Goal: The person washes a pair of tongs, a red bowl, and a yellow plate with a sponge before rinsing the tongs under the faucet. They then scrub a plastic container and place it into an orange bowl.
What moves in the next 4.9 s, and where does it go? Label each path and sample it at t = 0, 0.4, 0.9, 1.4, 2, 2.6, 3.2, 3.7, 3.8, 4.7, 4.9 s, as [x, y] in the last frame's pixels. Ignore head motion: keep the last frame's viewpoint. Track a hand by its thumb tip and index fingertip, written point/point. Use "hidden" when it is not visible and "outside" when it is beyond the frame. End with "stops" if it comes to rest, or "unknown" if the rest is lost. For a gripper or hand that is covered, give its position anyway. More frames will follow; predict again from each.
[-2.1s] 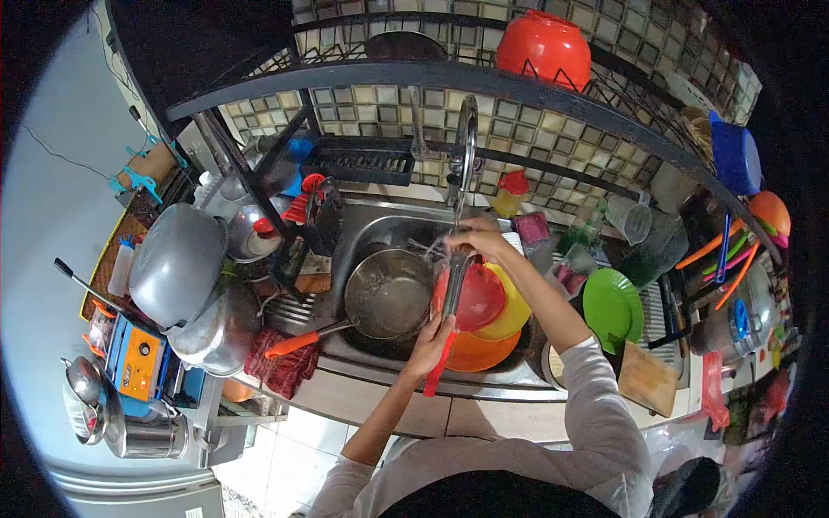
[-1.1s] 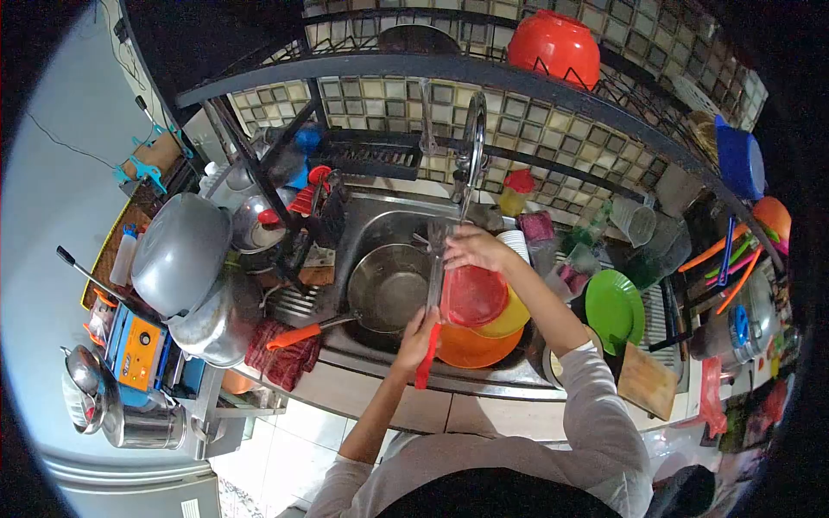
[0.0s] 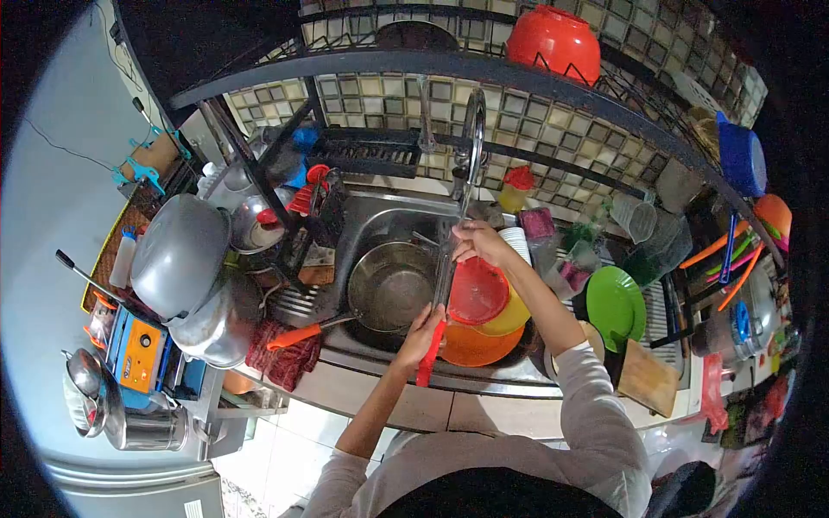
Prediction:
metal tongs with red handles: [438, 303] [434, 294] [451, 268] [447, 267] [444, 289] [438, 294] [439, 278] [446, 282] [454, 291] [461, 251] [456, 252]
left hand: [440, 306]/[444, 319] [437, 296]/[442, 308] [450, 264]/[458, 274] [438, 266]/[451, 279] [436, 291]/[444, 309] [416, 297]/[448, 308] [438, 304]/[449, 305] [446, 308]/[458, 308] [450, 311]/[461, 313] [464, 268]/[469, 276] [459, 266]/[463, 274]
right hand: [454, 227]/[453, 235] [442, 245]/[437, 239] [457, 232]/[453, 234] [466, 253]/[468, 246] [459, 241]/[458, 238] [476, 228]/[474, 222] [456, 268]/[453, 258] [462, 240]/[464, 245] [472, 233]/[476, 234] [457, 251]/[461, 258] [455, 253]/[460, 261]

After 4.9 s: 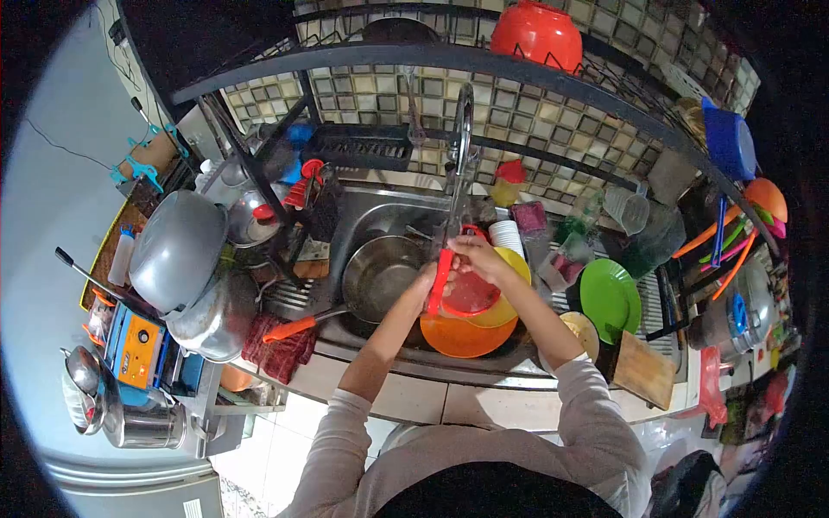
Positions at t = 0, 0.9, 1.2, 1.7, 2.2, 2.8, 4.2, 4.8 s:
metal tongs with red handles: [448, 243] [438, 290] [437, 291] [438, 285] [471, 263] [440, 270] [419, 257] [429, 267]
left hand: [451, 258]/[455, 265] [436, 313]/[444, 314] [437, 316]/[443, 315] [427, 294]/[432, 297] [456, 264]/[460, 260] [435, 252]/[442, 258] [416, 286]/[415, 290] [429, 265]/[444, 261]
right hand: [446, 244]/[451, 252] [459, 215]/[457, 209] [444, 220]/[442, 217] [475, 210]/[472, 200] [509, 221]/[514, 191] [456, 225]/[451, 205] [476, 158]/[466, 153] [466, 270]/[443, 230]

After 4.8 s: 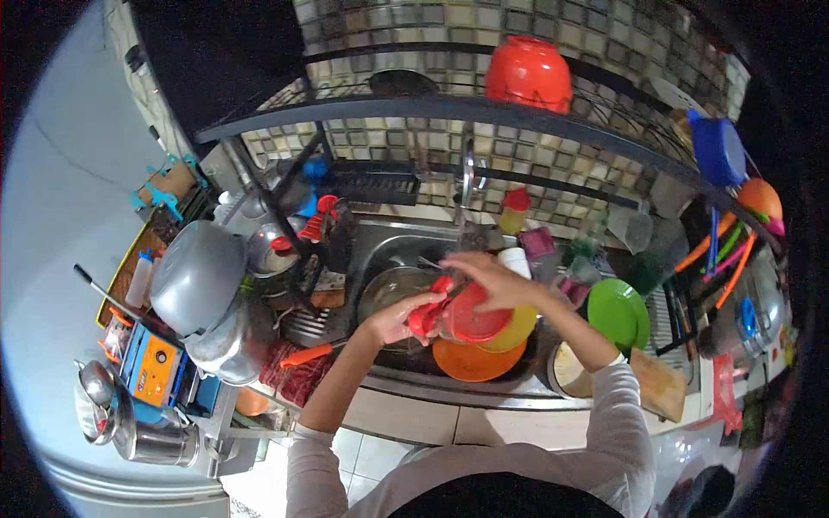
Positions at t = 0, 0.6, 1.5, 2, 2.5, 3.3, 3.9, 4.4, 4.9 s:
metal tongs with red handles: [438, 295] [564, 294] [674, 362] [725, 365] [727, 319] [699, 307] stops
left hand: [438, 294]/[452, 289] [473, 283]/[468, 263] [656, 330]/[653, 328] [696, 356]/[688, 351] [657, 368]/[653, 368] [642, 379]/[635, 380] [527, 358]/[519, 350] [488, 380]/[481, 371] [458, 373]/[453, 364]
right hand: [474, 297]/[451, 260] [550, 310]/[565, 282] [678, 378]/[687, 352] [719, 406]/[713, 393] [728, 330]/[716, 328] [706, 318]/[692, 315] [667, 370]/[671, 358] [510, 339]/[498, 321] [503, 333]/[497, 328]

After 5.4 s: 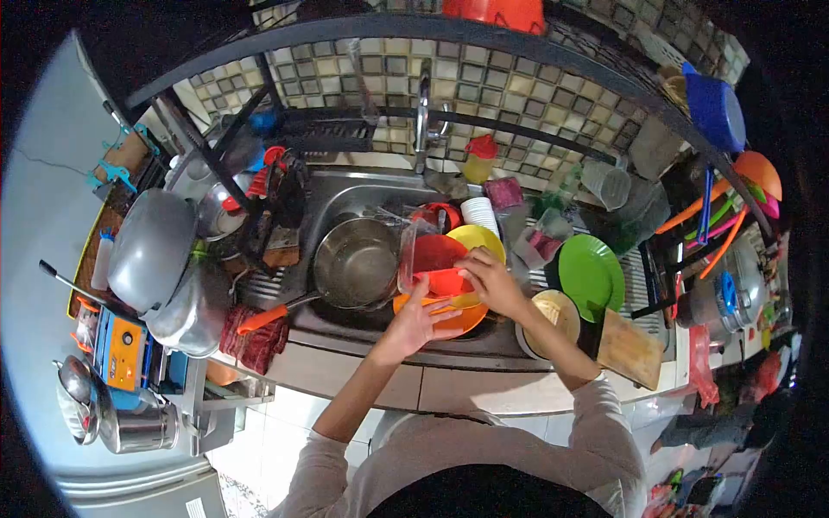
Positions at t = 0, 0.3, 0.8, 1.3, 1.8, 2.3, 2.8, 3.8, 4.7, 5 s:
red plastic bowl: [439, 263] [446, 262] [428, 261] [427, 270] [424, 263] [418, 262] [415, 254] [404, 246] [399, 245] [390, 253]
pink sponge: [544, 243] [544, 243] [543, 241] [550, 211] [424, 257] [422, 243] [407, 263] [412, 239] [395, 270] [416, 225]
left hand: [427, 280]/[440, 284] [425, 270]/[423, 267] [405, 256]/[398, 239] [395, 269]/[393, 251] [393, 269]/[399, 251] [384, 263]/[391, 250] [379, 246]/[392, 239] [371, 245]/[379, 234] [363, 244]/[369, 228] [354, 254]/[368, 242]
right hand: [465, 283]/[458, 271] [496, 258]/[490, 253] [531, 238]/[537, 230] [544, 201]/[543, 188] [417, 273]/[421, 247] [410, 256]/[415, 248] [402, 258]/[396, 244] [407, 240]/[409, 226] [395, 264]/[392, 250] [393, 246]/[388, 233]

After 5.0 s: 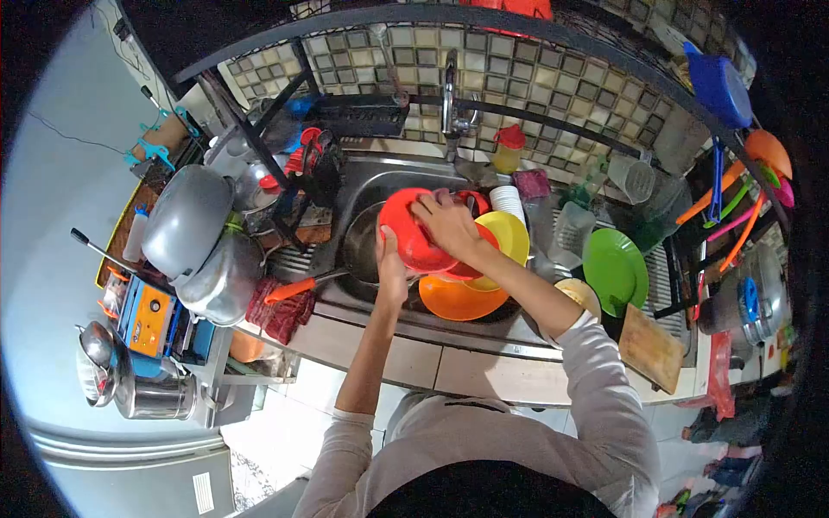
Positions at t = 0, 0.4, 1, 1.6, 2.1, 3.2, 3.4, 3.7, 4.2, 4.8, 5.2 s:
red plastic bowl: [417, 231] [408, 250] [341, 327] [339, 333] stops
red plastic bowl: [471, 253] [471, 253] [471, 253] [444, 250] [439, 252] [462, 243] [456, 221] [436, 230] [439, 232] [446, 225] [451, 233]
pink sponge: [442, 202] [410, 227] [476, 258] [477, 265] [479, 266] [504, 226] [511, 210] [489, 244] [436, 230] [435, 241] [418, 229]
left hand: [382, 226]/[397, 218] [371, 248]/[383, 239] [309, 329]/[311, 316] [312, 334]/[304, 330] [413, 312]/[410, 300] [440, 250]/[433, 239] [436, 235]/[438, 238] [423, 218]/[442, 228] [414, 228]/[416, 219] [413, 223]/[425, 218] [403, 233]/[414, 225]
right hand: [419, 222]/[415, 209] [400, 234]/[406, 221] [473, 255]/[469, 248] [473, 273]/[477, 266] [474, 277]/[475, 267] [498, 233]/[495, 228] [498, 218]/[497, 213] [479, 251]/[478, 241] [446, 247]/[453, 218] [437, 239]/[433, 222] [426, 234]/[424, 220]

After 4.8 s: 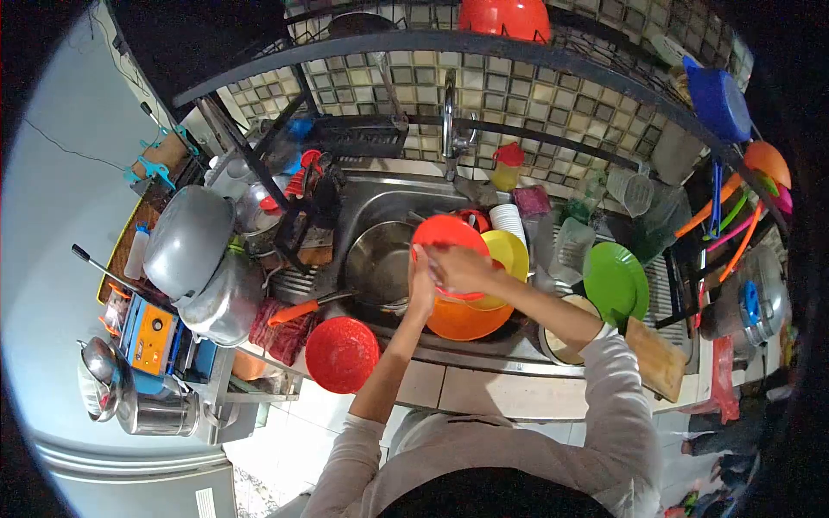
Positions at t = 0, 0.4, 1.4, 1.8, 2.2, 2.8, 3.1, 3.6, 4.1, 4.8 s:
red plastic bowl: [448, 251] [452, 257] [444, 251] [443, 246] [439, 251] [344, 306] [335, 352] [341, 352] stops
red plastic bowl: [466, 290] [466, 290] [466, 290] [466, 290] [466, 290] [466, 290] [461, 275] [464, 277] [472, 270] [450, 262]
pink sponge: [437, 263] [420, 251] [426, 244] [427, 226] [429, 214] [482, 265] [482, 291] [493, 288] [521, 249] [477, 275]
left hand: [414, 246]/[426, 240] [404, 255]/[415, 247] [418, 242]/[419, 233] [413, 239]/[420, 237] [406, 242]/[416, 237] [312, 295]/[315, 285] [307, 338]/[302, 324] [302, 346]/[304, 334] [442, 294]/[463, 295] [452, 273]/[449, 250]
right hand: [439, 261]/[435, 244] [428, 257]/[426, 242] [431, 253]/[422, 223] [429, 233]/[429, 216] [430, 235]/[425, 211] [482, 275]/[480, 254] [481, 306]/[479, 284] [493, 296]/[481, 284] [505, 258]/[500, 245] [468, 284]/[469, 262]

